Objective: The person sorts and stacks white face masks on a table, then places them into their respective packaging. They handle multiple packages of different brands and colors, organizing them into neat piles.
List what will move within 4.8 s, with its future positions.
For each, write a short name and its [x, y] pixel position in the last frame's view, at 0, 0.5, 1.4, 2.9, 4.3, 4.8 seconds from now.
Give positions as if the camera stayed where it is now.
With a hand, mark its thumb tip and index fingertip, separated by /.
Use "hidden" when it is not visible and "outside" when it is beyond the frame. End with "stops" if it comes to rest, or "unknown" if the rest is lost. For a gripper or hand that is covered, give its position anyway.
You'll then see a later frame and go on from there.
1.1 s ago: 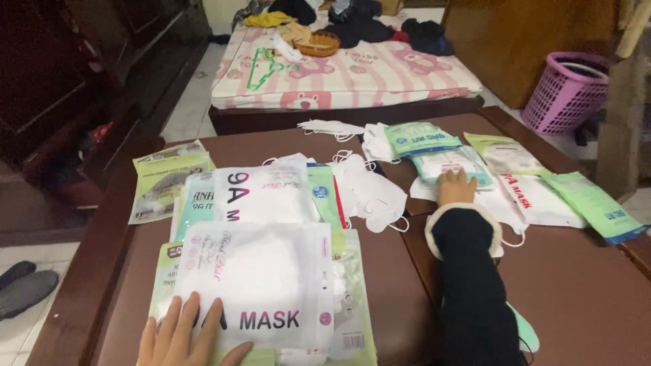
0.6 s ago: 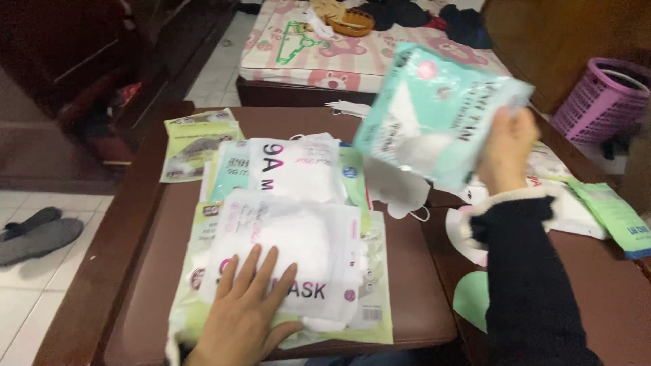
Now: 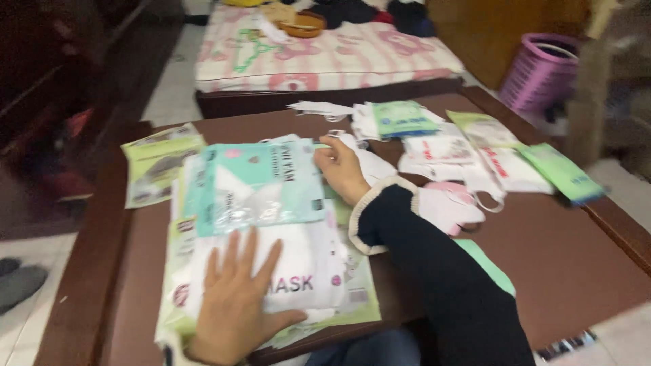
white 9A mask package with red lettering: [514, 169] [514, 169] [339, 128] [289, 274] stops
green Bao An mask package: [404, 118] [404, 118] [404, 118] [404, 118] [291, 156] [274, 206]
left hand: [306, 318]/[281, 243] [240, 301]/[224, 261] [253, 333]/[217, 274] [310, 312]/[290, 278] [291, 303]/[236, 259] [294, 295]/[250, 253]
right hand: [320, 156]/[322, 142] [495, 192]/[496, 184] [402, 128]/[409, 105] [409, 156]/[404, 150] [330, 131]/[339, 128] [308, 189]/[320, 162]

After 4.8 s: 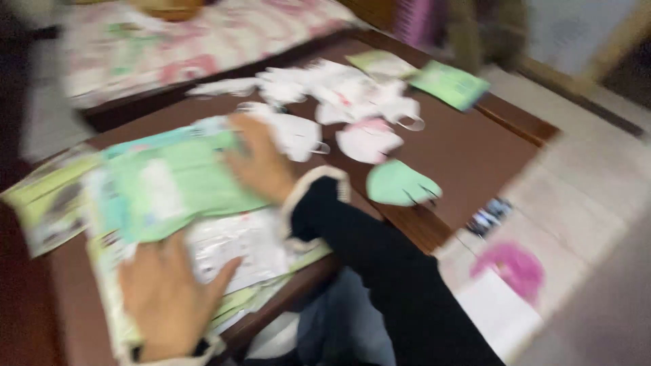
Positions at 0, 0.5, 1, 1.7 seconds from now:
green Bao An mask package: [188, 185] [204, 175] [204, 178] [195, 184]
left hand: [238, 256]/[175, 234] [232, 254]/[178, 214] [234, 251]/[180, 214] [234, 263]/[169, 219]
right hand: [218, 158]/[220, 128] [185, 227]/[173, 185] [190, 227]/[178, 190] [255, 228]/[242, 195]

